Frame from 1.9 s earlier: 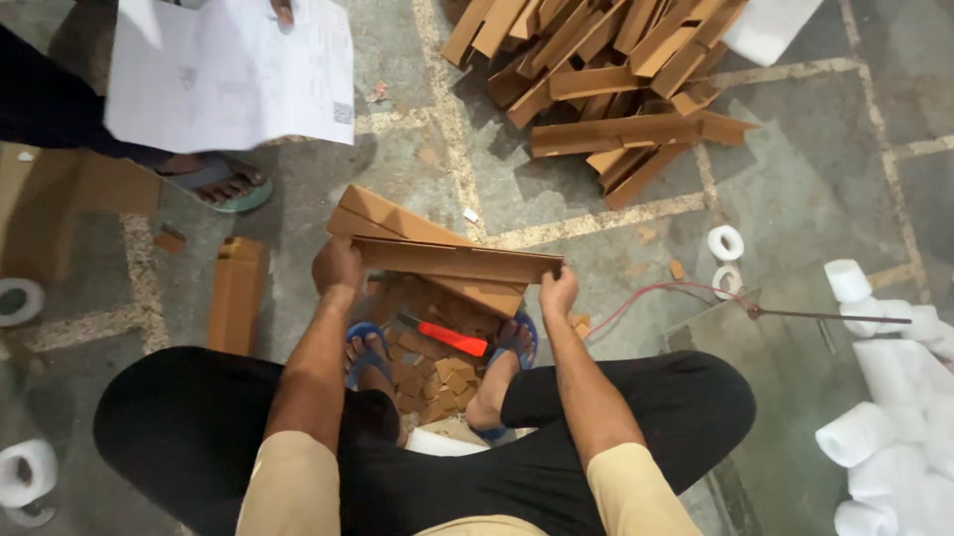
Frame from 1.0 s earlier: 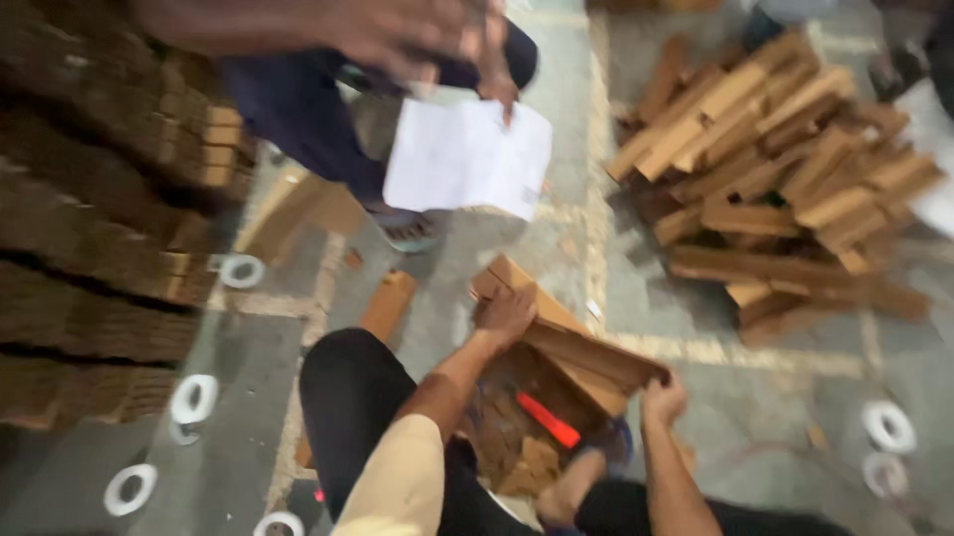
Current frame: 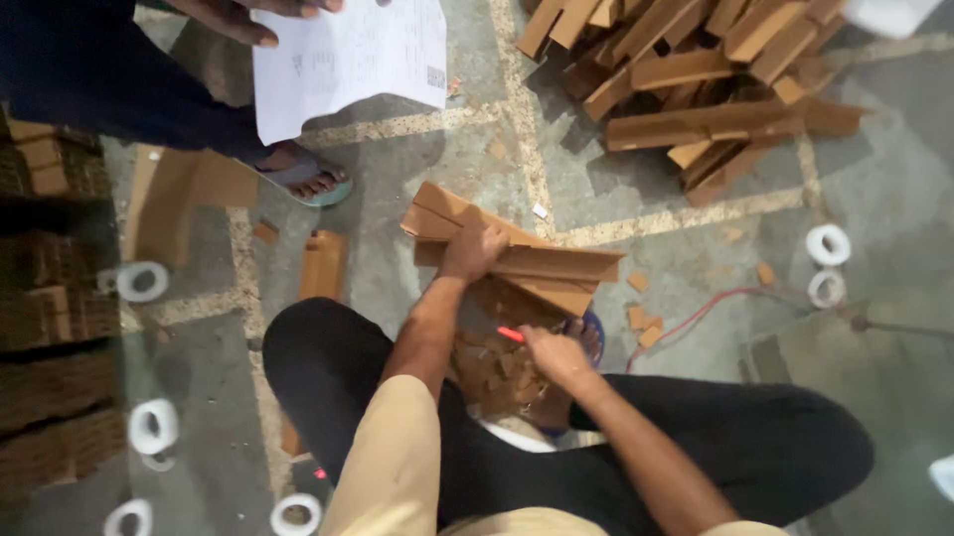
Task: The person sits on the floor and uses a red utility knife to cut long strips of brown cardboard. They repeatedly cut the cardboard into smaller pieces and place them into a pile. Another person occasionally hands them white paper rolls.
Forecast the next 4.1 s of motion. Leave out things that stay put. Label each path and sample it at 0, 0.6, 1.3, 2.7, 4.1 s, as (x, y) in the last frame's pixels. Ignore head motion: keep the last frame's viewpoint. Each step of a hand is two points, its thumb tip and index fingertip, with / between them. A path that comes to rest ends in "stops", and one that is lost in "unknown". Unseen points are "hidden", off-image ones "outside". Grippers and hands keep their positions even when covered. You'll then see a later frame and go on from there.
red utility knife: (514, 335) (523, 283) (521, 282) (523, 282) (498, 346)
left hand: (492, 245)/(493, 244) (493, 245)/(493, 246) (492, 243)/(494, 241) (497, 245)/(501, 241) (501, 247)/(515, 226)
right hand: (528, 347)/(521, 333) (515, 300)/(529, 280) (511, 298)/(525, 283) (517, 298)/(530, 294) (496, 336)/(508, 324)

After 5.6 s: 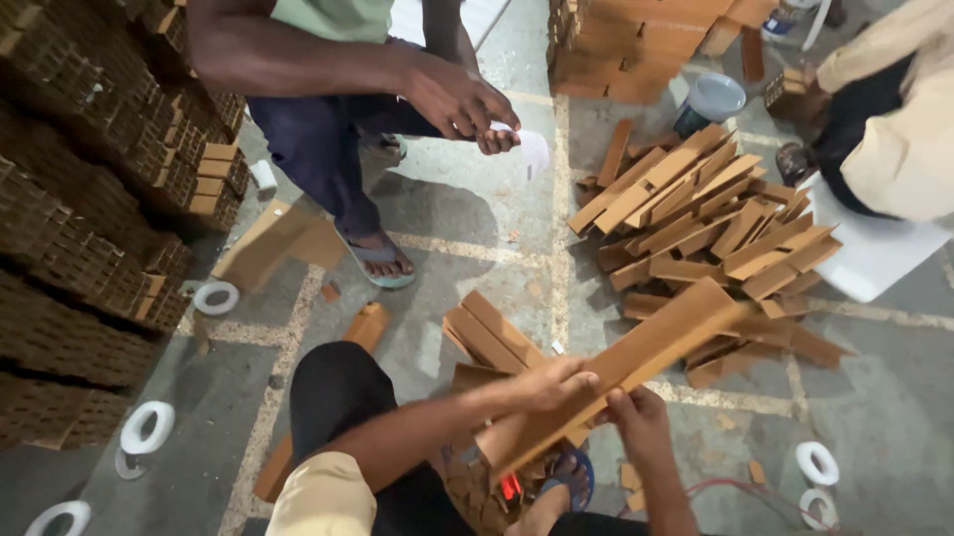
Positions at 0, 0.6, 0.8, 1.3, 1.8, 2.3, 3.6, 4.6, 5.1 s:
red utility knife: (510, 485) (510, 485) (510, 485) (510, 485) (510, 485) (510, 485) (510, 485) (510, 485) (485, 449)
notched cardboard template strip: (480, 378) (480, 378) (480, 378) (480, 378) (480, 378) (514, 384) (561, 371) (545, 359) (536, 355)
brown cardboard angle strip: (611, 375) (615, 377) (577, 381) (630, 333) (661, 273) (693, 213) stops
brown cardboard angle strip: (362, 331) (362, 331) (362, 331) (362, 331) (362, 331) (309, 400) (550, 366) (540, 378) (535, 373)
left hand: (596, 378)/(602, 376) (605, 396)/(603, 385) (557, 371)/(564, 363) (616, 360)/(612, 316) (280, 367)/(257, 345) (305, 431)/(291, 411) (505, 360)/(506, 350) (455, 341)/(454, 335) (516, 366)/(518, 349)
right hand: (612, 390)/(606, 390) (607, 391)/(597, 399) (554, 458)/(542, 430) (592, 422)/(594, 412) (580, 363)/(586, 346) (571, 391)/(564, 373) (585, 385)/(583, 371) (624, 400)/(630, 396) (498, 456)/(499, 458)

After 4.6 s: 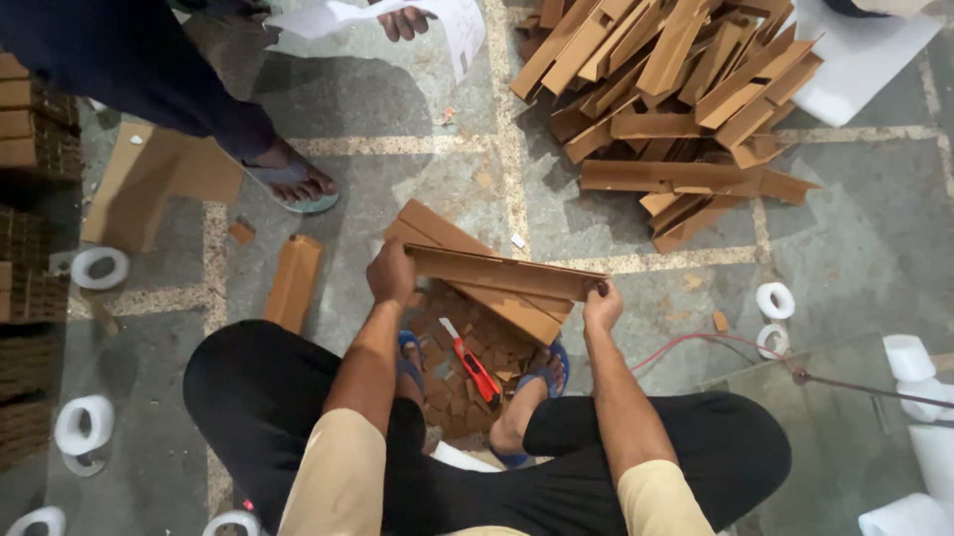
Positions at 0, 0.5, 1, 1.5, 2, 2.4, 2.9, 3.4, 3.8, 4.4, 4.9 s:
red utility knife: (474, 366) (458, 349) (487, 348) (495, 298) (491, 289) (485, 273) (505, 298) (500, 287) (494, 259) (466, 347) (480, 387)
notched cardboard template strip: (504, 262) (425, 279) (411, 285) (409, 269) (418, 233) (433, 242) (415, 265) (443, 246) (462, 239) (478, 270) (470, 351)
brown cardboard angle strip: (502, 275) (492, 278) (487, 280) (486, 275) (484, 265) (490, 266) (489, 266) (488, 264) (487, 258) (500, 265) (512, 274)
left hand: (403, 252)/(400, 245) (474, 270)/(474, 250) (474, 260)/(476, 260) (475, 252)/(471, 254) (476, 259)/(479, 257) (481, 259)/(482, 257) (483, 255)/(494, 244) (488, 252)/(492, 249) (490, 258)/(493, 253) (491, 252)/(500, 237) (499, 282)/(505, 273)
right hand: (592, 276)/(598, 270) (474, 353)/(475, 353) (498, 374)/(503, 358) (494, 310)/(507, 290) (491, 307)/(504, 303) (490, 285)/(502, 286) (507, 312)/(522, 307) (502, 304)/(516, 304) (502, 273)/(511, 277) (482, 352)/(492, 341) (526, 265)/(522, 259)

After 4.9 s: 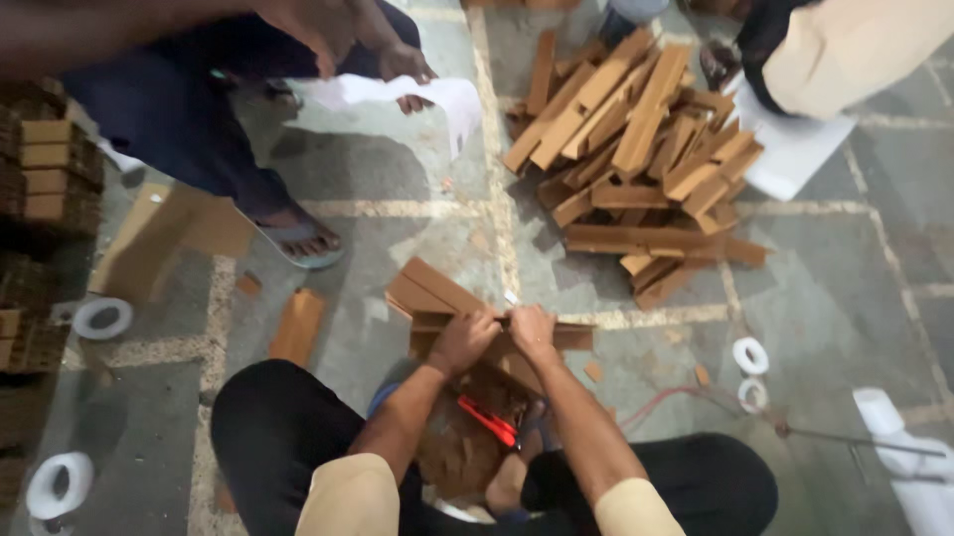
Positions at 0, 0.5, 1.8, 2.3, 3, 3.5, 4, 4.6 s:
notched cardboard template strip: (499, 333) (499, 333) (499, 333) (499, 333) (465, 353) (472, 364) (479, 373) (507, 350)
brown cardboard angle strip: (502, 328) (617, 275) (552, 322) (555, 231) (639, 115) stops
brown cardboard angle strip: (298, 328) (298, 328) (298, 328) (298, 328) (261, 369) (244, 375) (391, 261) (477, 330)
left hand: (490, 337)/(495, 328) (577, 303)/(582, 292) (533, 314)/(529, 307) (528, 286)/(512, 233) (261, 401)/(223, 396) (256, 405)/(234, 394) (379, 261)/(372, 256) (451, 339)/(451, 324)
right hand: (514, 322)/(509, 316) (594, 295)/(589, 289) (530, 372)/(524, 363) (515, 328)/(509, 321) (524, 344)/(521, 329) (527, 340)/(523, 327) (519, 334)/(512, 322) (518, 348)/(513, 328)

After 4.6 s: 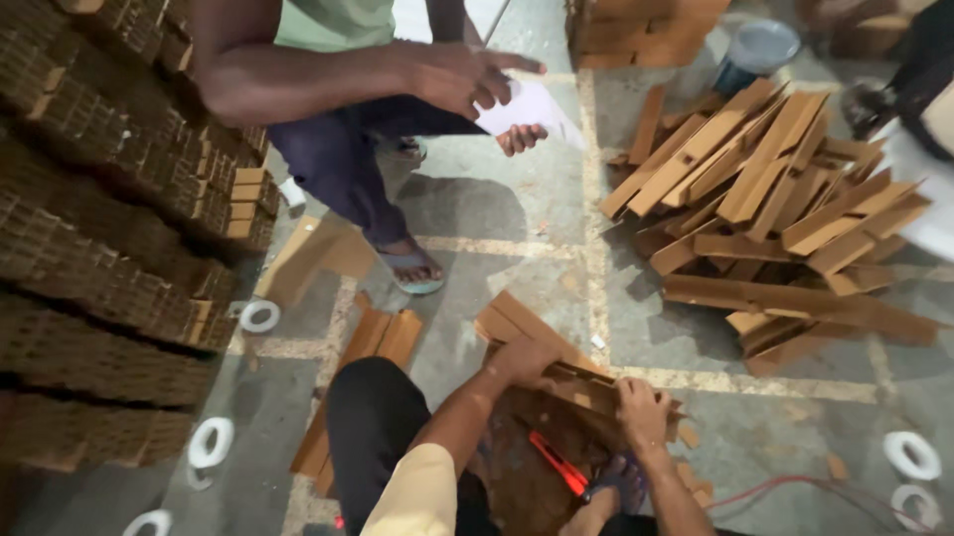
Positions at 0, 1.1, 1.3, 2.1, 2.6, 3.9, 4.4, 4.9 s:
red utility knife: (559, 463) (559, 463) (559, 463) (559, 463) (540, 452) (572, 388) (570, 385) (567, 360)
notched cardboard template strip: (581, 390) (578, 359) (580, 356) (579, 366) (580, 363) (552, 341) (549, 331) (559, 327)
brown cardboard angle strip: (574, 377) (579, 378) (579, 376) (579, 387) (584, 381) (563, 365) (565, 360) (568, 354)
left hand: (546, 381)/(548, 366) (494, 337)/(489, 330) (495, 348)/(494, 338) (554, 371)/(557, 371) (573, 351)/(578, 345) (551, 351)/(551, 352) stops
right hand: (619, 403)/(614, 381) (652, 390)/(675, 389) (665, 402)/(680, 395) (599, 428)/(599, 424) (556, 463)/(553, 452) (570, 408)/(582, 399) (565, 404)/(581, 403) (564, 373)/(578, 377)

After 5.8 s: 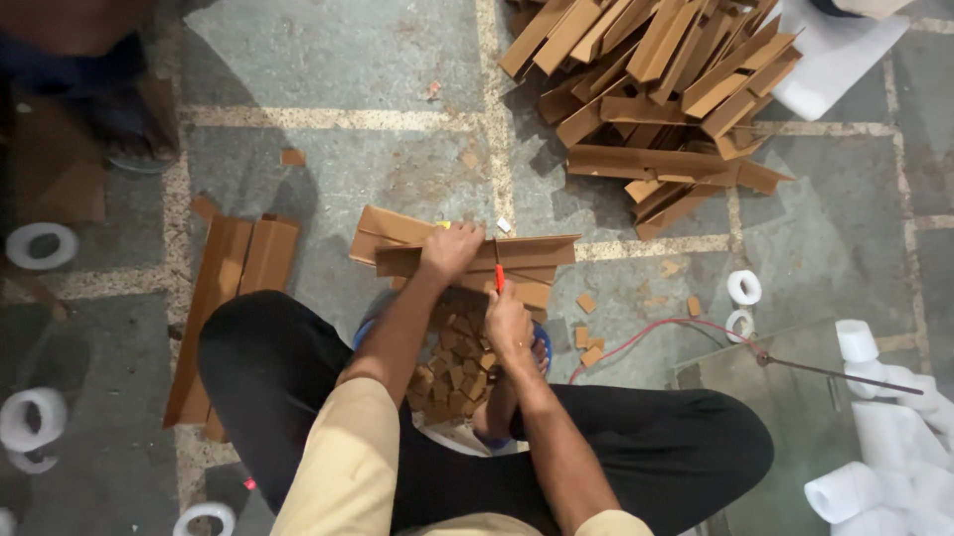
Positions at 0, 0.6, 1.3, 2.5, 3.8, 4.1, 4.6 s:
red utility knife: (499, 277) (488, 254) (485, 362) stops
notched cardboard template strip: (480, 246) (495, 235) (504, 304) (504, 304) (504, 304) (504, 304) (485, 288)
brown cardboard angle strip: (477, 256) (477, 254) (499, 265) (589, 259) (541, 219) (618, 177) (688, 0)
left hand: (471, 246)/(477, 232) (472, 243)/(474, 239) (477, 271)/(489, 244) (584, 269)/(585, 278) (531, 225)/(521, 226) (563, 253)/(553, 207) (255, 307)/(217, 293)
right hand: (493, 291)/(506, 286) (485, 262)/(497, 260) (510, 285)/(518, 265) (608, 283)/(601, 277) (524, 307)/(518, 280) (597, 264)/(598, 251) (531, 271)/(538, 242)

